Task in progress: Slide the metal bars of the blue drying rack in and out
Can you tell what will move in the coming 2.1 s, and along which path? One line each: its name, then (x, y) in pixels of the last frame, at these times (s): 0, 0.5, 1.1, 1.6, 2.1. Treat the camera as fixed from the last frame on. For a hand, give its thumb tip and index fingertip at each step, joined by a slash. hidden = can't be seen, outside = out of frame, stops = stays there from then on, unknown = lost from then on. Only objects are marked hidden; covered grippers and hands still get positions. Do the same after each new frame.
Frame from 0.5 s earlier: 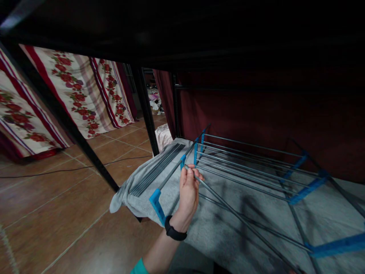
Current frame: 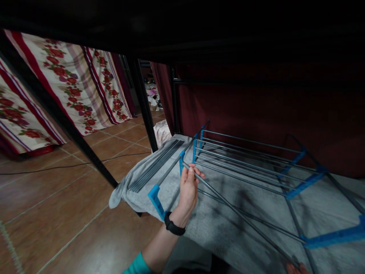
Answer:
grey metal rod: (228, 205) (229, 215) (219, 212) (217, 208) (219, 210)
left hand: (193, 166)/(194, 167) (189, 178)/(188, 183) (192, 194)/(190, 194) unknown

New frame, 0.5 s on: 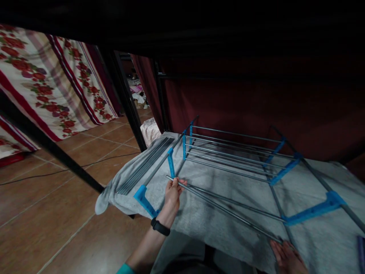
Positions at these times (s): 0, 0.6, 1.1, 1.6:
grey metal rod: (220, 206) (210, 205) (208, 201) (210, 203)
left hand: (179, 175)/(178, 180) (184, 190)/(182, 190) unknown
right hand: (280, 243)/(286, 245) (276, 232)/(282, 238) (280, 225)/(282, 232) (278, 221)/(279, 231)

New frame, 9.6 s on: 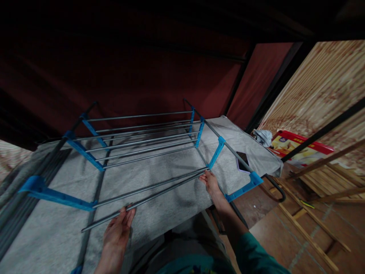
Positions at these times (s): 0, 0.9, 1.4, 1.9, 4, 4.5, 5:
left hand: (127, 212)/(121, 215) (123, 213)/(120, 214) (122, 212)/(120, 213) (121, 214)/(119, 214) (121, 210)/(119, 212) (121, 202)/(119, 201) (122, 192)/(123, 196)
right hand: (204, 168)/(207, 174) (207, 168)/(212, 171) (208, 167)/(211, 171) (209, 170)/(209, 176) (206, 171)/(207, 174) (212, 178)/(212, 180) unknown

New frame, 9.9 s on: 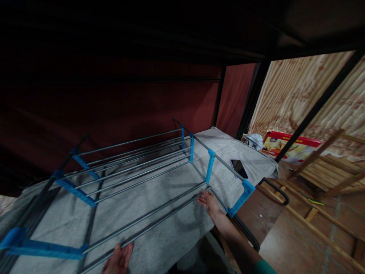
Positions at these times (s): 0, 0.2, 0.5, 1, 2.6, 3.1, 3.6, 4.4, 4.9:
grey metal rod: (154, 225) (153, 224) (153, 221) (156, 205) (135, 228) (133, 219) (120, 218) (106, 202) (133, 198)
right hand: (202, 190)/(205, 195) (201, 189)/(203, 193) (200, 182)/(202, 184) (200, 167)/(199, 166) unknown

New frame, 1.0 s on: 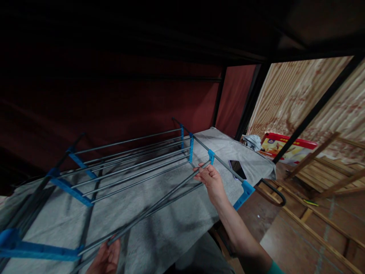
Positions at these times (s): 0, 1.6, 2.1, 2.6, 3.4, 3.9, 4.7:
grey metal rod: (155, 205) (134, 229) (131, 219) (118, 219) (104, 202) (132, 198) (150, 210)
left hand: (110, 244)/(106, 240) (108, 229)/(112, 223) (106, 229)/(111, 220) (114, 226)/(118, 218) (118, 223)/(120, 213) (124, 224)/(127, 219) (136, 231)/(136, 223)

